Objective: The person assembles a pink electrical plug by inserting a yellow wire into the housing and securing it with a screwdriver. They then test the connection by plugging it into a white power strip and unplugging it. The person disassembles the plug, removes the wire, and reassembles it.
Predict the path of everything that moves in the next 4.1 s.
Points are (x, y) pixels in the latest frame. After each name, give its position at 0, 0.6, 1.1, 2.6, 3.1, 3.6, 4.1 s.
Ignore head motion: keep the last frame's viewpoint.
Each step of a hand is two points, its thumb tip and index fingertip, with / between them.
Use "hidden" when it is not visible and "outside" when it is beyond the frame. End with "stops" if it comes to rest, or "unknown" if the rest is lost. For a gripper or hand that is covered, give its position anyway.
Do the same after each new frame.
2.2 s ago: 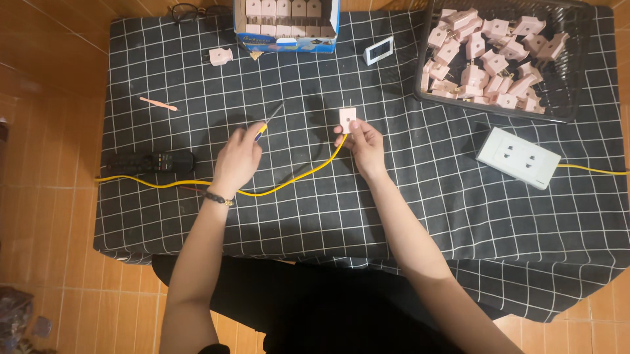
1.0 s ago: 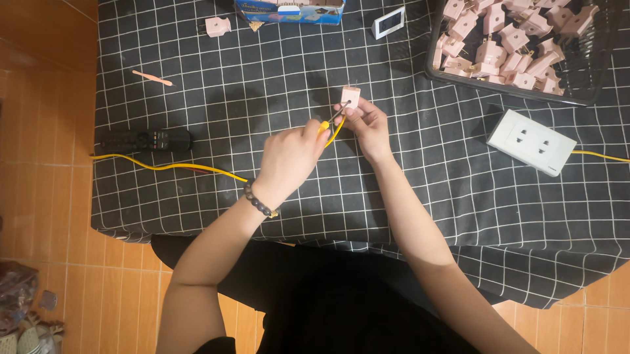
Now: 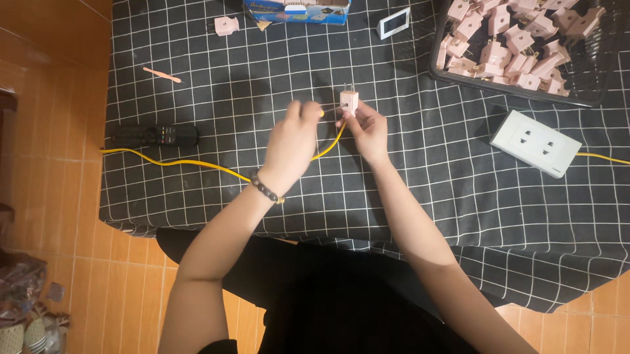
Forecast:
yellow and blue screwdriver: (320, 114) (317, 118) (315, 120) (308, 120) (288, 126) stops
pink plug base half: (352, 102) (352, 104) (352, 105) (351, 107) (358, 104) (364, 98) (365, 97)
left hand: (316, 123)/(317, 116) (312, 116)/(314, 110) (310, 125)/(315, 114) (302, 117)/(306, 112) (319, 121)/(321, 103) (353, 114)/(349, 82) (336, 100)/(331, 88)
right hand: (344, 111)/(347, 95) (344, 114)/(347, 97) (345, 113)/(348, 95) (343, 116)/(347, 96) (361, 104)/(352, 96) (371, 100)/(360, 100) (368, 104)/(365, 85)

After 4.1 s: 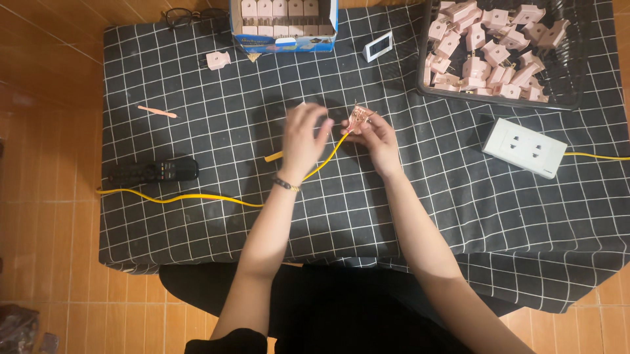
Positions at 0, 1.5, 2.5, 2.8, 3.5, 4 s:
yellow wire with stripped end: (232, 200) (231, 211) stops
brass plug pin: hidden (355, 128) (350, 128) (346, 132) (355, 132) (375, 119)
left hand: (331, 122)/(325, 111) (352, 138)/(352, 134) (346, 135)/(345, 134) (341, 132)/(340, 131) (349, 141)/(348, 140) (345, 139)/(344, 135)
right hand: (363, 123)/(357, 105) (363, 128)/(360, 124) (350, 135)/(353, 134) (347, 140)/(347, 138) (364, 128)/(364, 128) (380, 120)/(383, 118)

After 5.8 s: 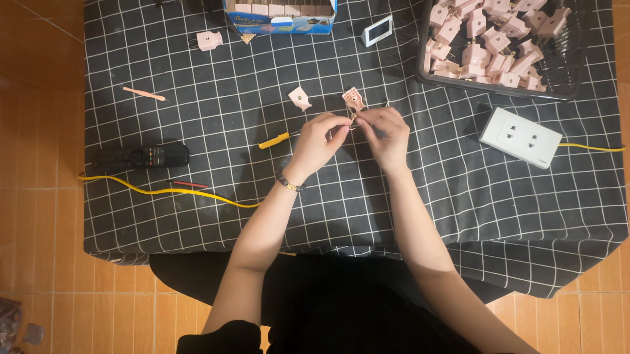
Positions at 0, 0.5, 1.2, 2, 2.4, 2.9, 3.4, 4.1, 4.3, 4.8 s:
pink plug base half: (352, 98) (352, 98) (352, 98) (352, 98) (352, 98) (352, 98) (354, 107) (348, 124) stops
brass plug pin: (353, 117) (346, 127) (349, 117) (347, 117) (338, 125) (340, 124) (341, 124) (341, 122) (344, 120) (347, 122)
left hand: (346, 127)/(352, 122) (334, 119)/(341, 119) (341, 121)/(341, 119) (310, 101)/(312, 99) (248, 100)/(235, 81) (334, 129)/(345, 124) (337, 122)/(339, 121) (338, 115)/(342, 114) (337, 116)/(341, 114) (335, 121)/(344, 121)
right hand: (355, 118)/(356, 114) (352, 125)/(353, 127) (348, 122)/(347, 127) (348, 124)/(349, 125) (340, 134)/(343, 133) (355, 115)/(369, 107) (359, 117)/(360, 111) (341, 128)/(346, 111) (346, 124)/(346, 113) (348, 128)/(347, 115)

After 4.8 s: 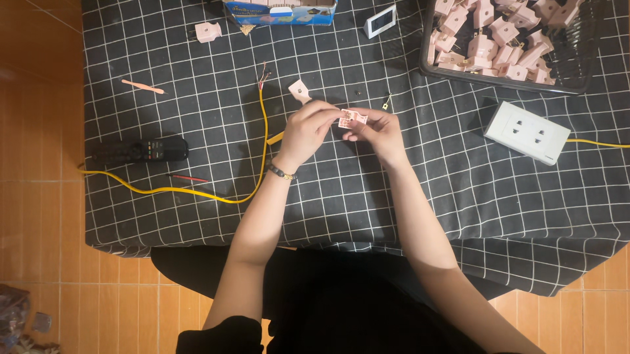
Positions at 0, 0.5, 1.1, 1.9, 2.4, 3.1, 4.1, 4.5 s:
yellow and blue screwdriver: (282, 135) (282, 135) (293, 130) (333, 101) (344, 112) stops
pink plug base half: (352, 119) (356, 121) (376, 108) (385, 99) (383, 100) (389, 99) stops
brass plug pin: (346, 115) (347, 115) (364, 99) (371, 96) (375, 94) (380, 93) stops
left hand: (334, 115)/(343, 115) (337, 116)/(345, 118) (281, 145)/(286, 126) (323, 105)/(325, 99) (344, 124)/(339, 116) (344, 119)/(337, 114) (339, 116)/(334, 116) (344, 122)/(337, 117)
right hand: (347, 122)/(346, 109) (348, 119)/(349, 111) (369, 104)/(370, 97) (380, 97)/(382, 89) (377, 99)/(380, 91) (381, 98)/(387, 88) stops

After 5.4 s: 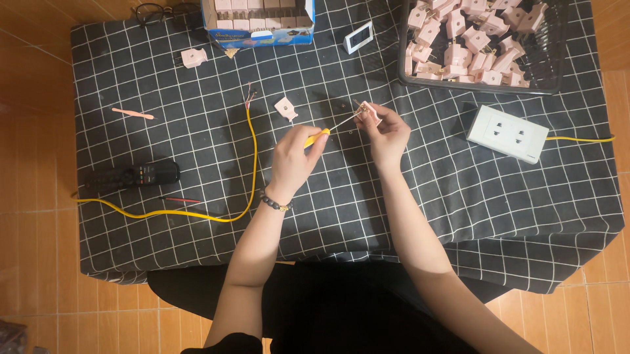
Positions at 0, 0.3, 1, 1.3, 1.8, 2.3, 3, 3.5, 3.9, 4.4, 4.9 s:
yellow and blue screwdriver: (325, 132) (320, 131) (313, 138) (311, 142) (305, 147) (308, 148) (308, 139) (308, 154) stops
pink plug base half: (369, 112) (368, 113) (368, 113) (367, 114) (366, 115) (364, 116) (402, 107) (384, 109) (371, 114) (377, 113) (379, 115)
brass plug pin: hidden hidden hidden hidden hidden hidden (371, 115) (366, 115) (349, 120) stops
brass plug pin: (359, 105) (356, 105) (357, 106) (355, 107) (354, 109) (353, 109) (406, 94) (389, 99) hidden hidden hidden
left hand: (327, 137)/(320, 133) (322, 136)/(320, 133) (316, 135)/(321, 116) (316, 134)/(320, 112) (314, 133)/(317, 113) (315, 134)/(313, 110) (311, 133)/(305, 121) (328, 137)/(329, 127) (329, 137)/(330, 130) (340, 115)/(343, 108) (340, 121)/(337, 119)
right hand: (361, 113)/(368, 104) (359, 115)/(366, 105) (359, 116)/(366, 106) (359, 117)/(365, 108) (358, 119)/(365, 109) (357, 119)/(364, 110) (404, 103)/(406, 102) (389, 108)/(394, 104) (375, 112)/(379, 104) (372, 109)/(375, 106) (368, 114)/(374, 106)

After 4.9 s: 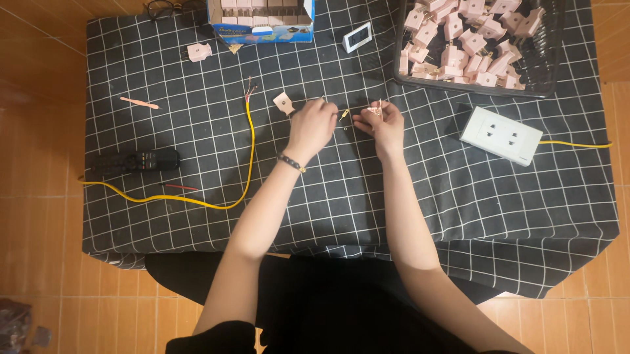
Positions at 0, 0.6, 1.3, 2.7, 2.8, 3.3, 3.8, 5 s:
yellow and blue screwdriver: (281, 129) (281, 129) (281, 129) (281, 129) (281, 129) (281, 129) (281, 129) (295, 124)
pink plug base half: (374, 112) (377, 111) (371, 113) (363, 121) (363, 122) (361, 123) (361, 123) (379, 118)
brass plug pin: (344, 115) (346, 115) (359, 108) (352, 112) (351, 112) (344, 113) (345, 115) (361, 107)
left hand: (336, 116)/(333, 115) (343, 119)/(338, 117) (333, 114)/(334, 104) (339, 118)/(344, 112) (338, 118)/(343, 112) (336, 116)/(339, 105) (339, 117)/(341, 110) (304, 144)/(302, 114)
right hand: (363, 110)/(370, 103) (362, 109)/(369, 108) (362, 106)/(358, 105) (348, 115)/(351, 106) (347, 115)/(350, 104) (348, 112)/(346, 110) (346, 115)/(346, 111) (364, 106)/(365, 102)

